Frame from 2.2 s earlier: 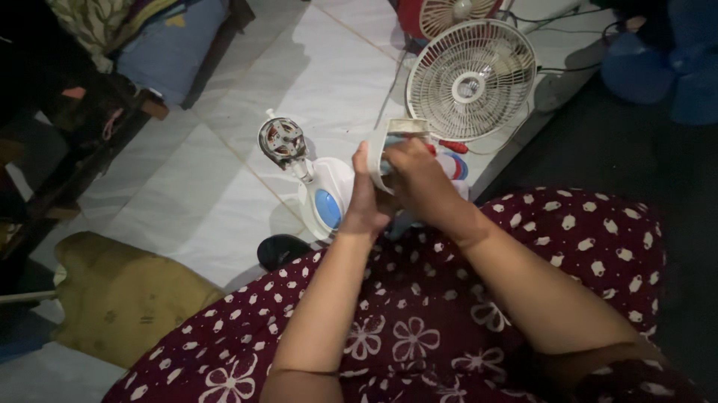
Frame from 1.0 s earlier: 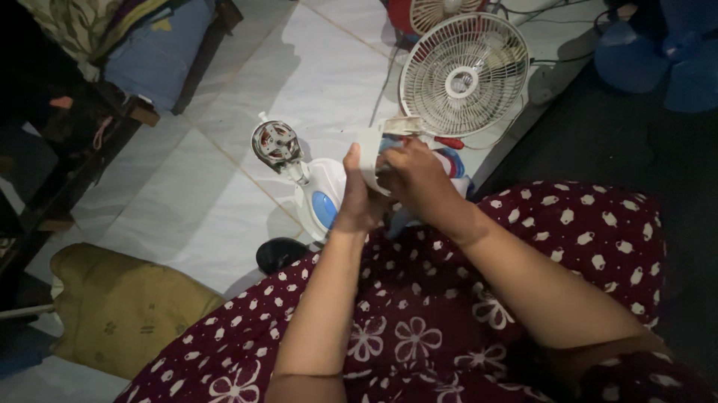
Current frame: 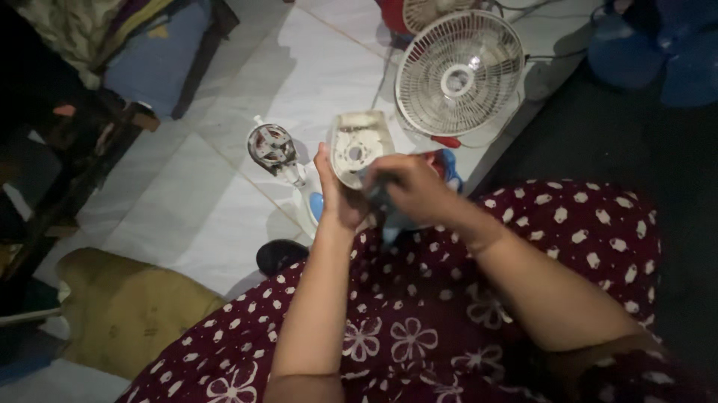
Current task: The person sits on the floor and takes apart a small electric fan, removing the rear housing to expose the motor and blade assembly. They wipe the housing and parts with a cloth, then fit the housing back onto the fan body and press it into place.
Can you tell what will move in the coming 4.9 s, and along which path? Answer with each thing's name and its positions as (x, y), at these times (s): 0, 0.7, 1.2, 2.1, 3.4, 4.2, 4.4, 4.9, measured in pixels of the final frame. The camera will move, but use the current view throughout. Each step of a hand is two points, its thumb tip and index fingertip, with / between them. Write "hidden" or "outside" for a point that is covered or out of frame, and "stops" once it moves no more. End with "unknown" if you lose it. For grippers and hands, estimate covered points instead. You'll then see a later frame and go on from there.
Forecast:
white plastic motor housing cover: (361, 148) (374, 172) (373, 162) (379, 177) (423, 147) (363, 151) (358, 149) (373, 125)
blue patterned cloth: (395, 210) (394, 136) (405, 156) (421, 168) (441, 203) (393, 200) (402, 187) (391, 206)
left hand: (317, 145)/(363, 134) (342, 149)/(384, 150) (354, 156)/(386, 153) (335, 153)/(387, 147) (443, 185)/(383, 127) (349, 165)/(358, 121) (319, 148)/(364, 129) (333, 123)/(361, 88)
right hand: (383, 187)/(371, 186) (386, 165)/(381, 133) (415, 147)/(398, 128) (413, 151)/(403, 125) (438, 112)/(420, 111) (375, 175)/(373, 160) (399, 160)/(392, 145) (370, 162)/(360, 141)

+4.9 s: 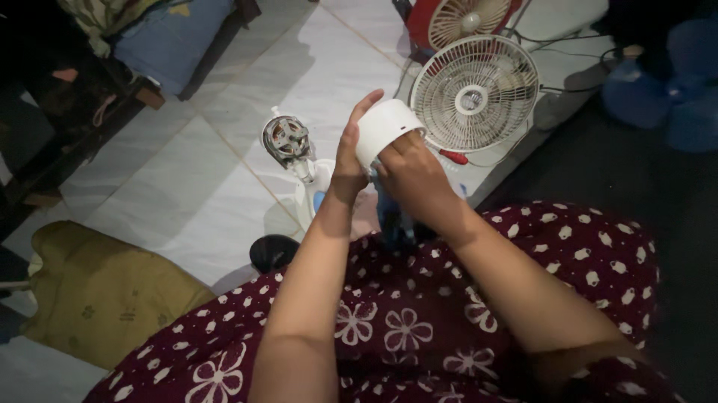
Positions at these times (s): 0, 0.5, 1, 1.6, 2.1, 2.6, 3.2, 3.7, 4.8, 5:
white plastic motor housing cover: (387, 131) (381, 136) (367, 136) (382, 143) (350, 144) (372, 149) (377, 150) (354, 143) (358, 134) (371, 111)
blue patterned cloth: (395, 213) (396, 215) (395, 198) (393, 217) (399, 195) (391, 221) (389, 219) (400, 198) (407, 228) (418, 194)
left hand: (349, 124)/(378, 94) (354, 124)/(371, 102) (329, 122)/(365, 104) (361, 135)/(368, 115) (311, 129)/(332, 106) (347, 143)/(351, 117) (352, 143)/(357, 123) (317, 122)/(328, 108) (350, 121)/(321, 99) (396, 139)/(349, 90)
right hand: (380, 167)/(373, 145) (381, 182)/(370, 167) (392, 169)/(376, 147) (381, 185)/(378, 174) (399, 170)/(380, 151) (382, 201)/(367, 189) (378, 195)/(371, 184) (403, 174)/(392, 154) (403, 197)/(402, 195) (422, 147)/(424, 127)

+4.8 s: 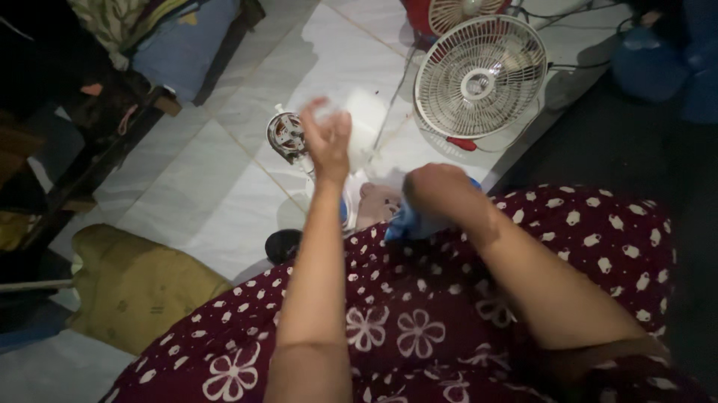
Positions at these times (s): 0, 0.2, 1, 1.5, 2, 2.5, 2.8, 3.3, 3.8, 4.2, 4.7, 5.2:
white plastic motor housing cover: (362, 128) (371, 103) (422, 150) (384, 99) (417, 94) (399, 114) (408, 125) (404, 129) (380, 136) (359, 127) (360, 120) (372, 106)
blue patterned cloth: (413, 218) (424, 183) (431, 151) stops
left hand: (353, 115)/(325, 95) (399, 130)/(348, 84) (434, 194)/(419, 110) (378, 149)/(377, 53) (319, 135)/(280, 83) (297, 118)/(319, 126) (313, 118)/(343, 123) (316, 112)/(350, 119) (321, 115)/(355, 116) (325, 112)/(357, 110) (333, 109)/(359, 112) (334, 99)/(352, 99)
right hand: (412, 188)/(411, 186) (430, 136)/(432, 116) (426, 181)/(414, 117) (412, 141)/(403, 43) (418, 97)/(427, 71) (403, 101)/(384, 104) (422, 117)/(400, 117) (399, 157)/(424, 97) (375, 171)/(390, 92) (357, 161)/(365, 87) (362, 155)/(367, 80) (378, 137)/(396, 48)

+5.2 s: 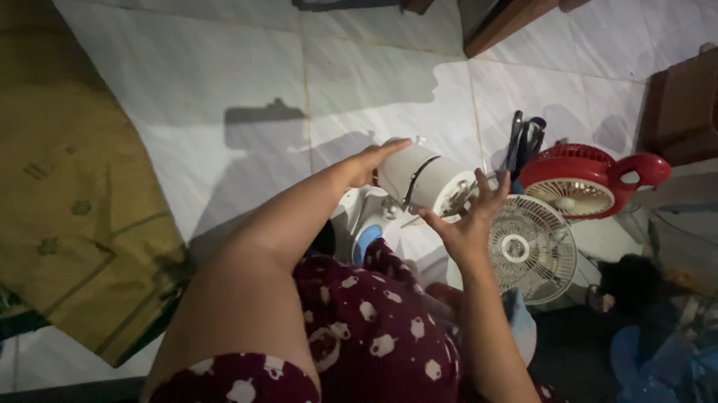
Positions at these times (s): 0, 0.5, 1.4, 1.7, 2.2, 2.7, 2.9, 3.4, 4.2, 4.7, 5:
white plastic motor housing cover: (442, 188) (433, 180) (431, 187) (433, 185) (432, 184) (432, 184) (431, 184) (439, 183) (435, 182) (433, 181) (425, 183)
left hand: (411, 140)/(411, 146) (377, 156)/(377, 157) (381, 198)/(384, 163) (383, 195)/(390, 159) (387, 192)/(395, 160) (386, 194)/(385, 149) (395, 188)/(384, 150) (398, 191)/(391, 147) (399, 190)/(396, 149) (421, 162)/(383, 140) (413, 164)/(387, 144)
right hand: (422, 213)/(501, 175) (431, 205)/(474, 164) (423, 209)/(459, 164) (424, 205)/(458, 164) (420, 207)/(455, 162) (421, 207)/(456, 165) (420, 206)/(456, 162) (429, 205)/(456, 163) (426, 210)/(461, 161) (421, 203)/(453, 162) (405, 202)/(453, 165)

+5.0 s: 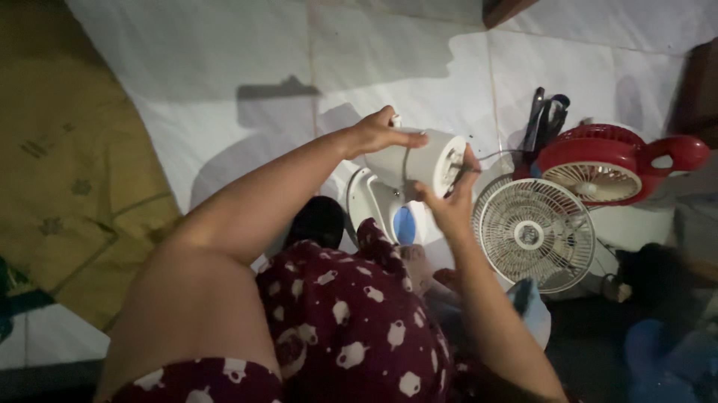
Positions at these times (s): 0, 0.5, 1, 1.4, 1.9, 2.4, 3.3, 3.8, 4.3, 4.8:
white plastic motor housing cover: (436, 165) (423, 172) (393, 167) (381, 155) (348, 162) (360, 144) (350, 154) stops
white fan body with motor and base: (387, 181) (384, 180) (368, 190) (350, 185) (329, 200) (343, 175) (370, 179) (377, 180) (382, 176) (383, 175)
left hand: (424, 144)/(398, 123) (412, 151)/(404, 129) (386, 183)/(349, 117) (370, 162)/(342, 102) (334, 148)/(360, 114) (345, 113)/(366, 104) (337, 181)/(378, 118) (344, 189)/(373, 115) stops
right hand: (415, 185)/(467, 146) (476, 159)/(416, 143) (408, 163)/(390, 151) (362, 198)/(367, 177) (389, 165)/(369, 148) (406, 156)/(380, 138) (389, 175)/(382, 171) (398, 164)/(389, 155) stops

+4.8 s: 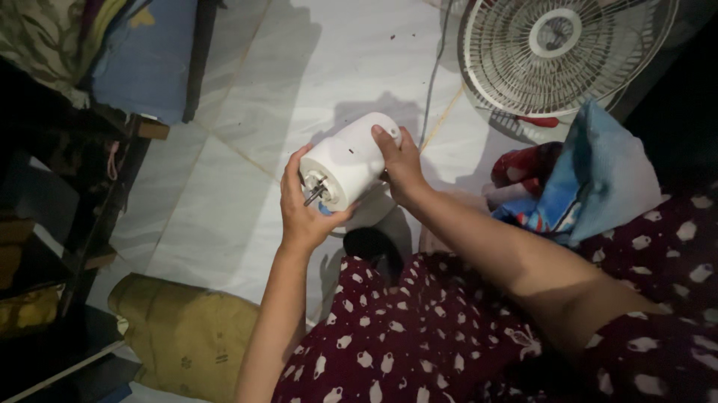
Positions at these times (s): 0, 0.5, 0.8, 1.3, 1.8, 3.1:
white fan body with motor and base: (371, 161) (373, 161) (374, 161) (376, 156) (376, 180) (371, 182)
right hand: (378, 127)/(377, 129) (379, 127)/(376, 130) (379, 127)/(377, 129) (380, 159)/(387, 101) (378, 185)/(335, 132) (376, 189)/(335, 148)

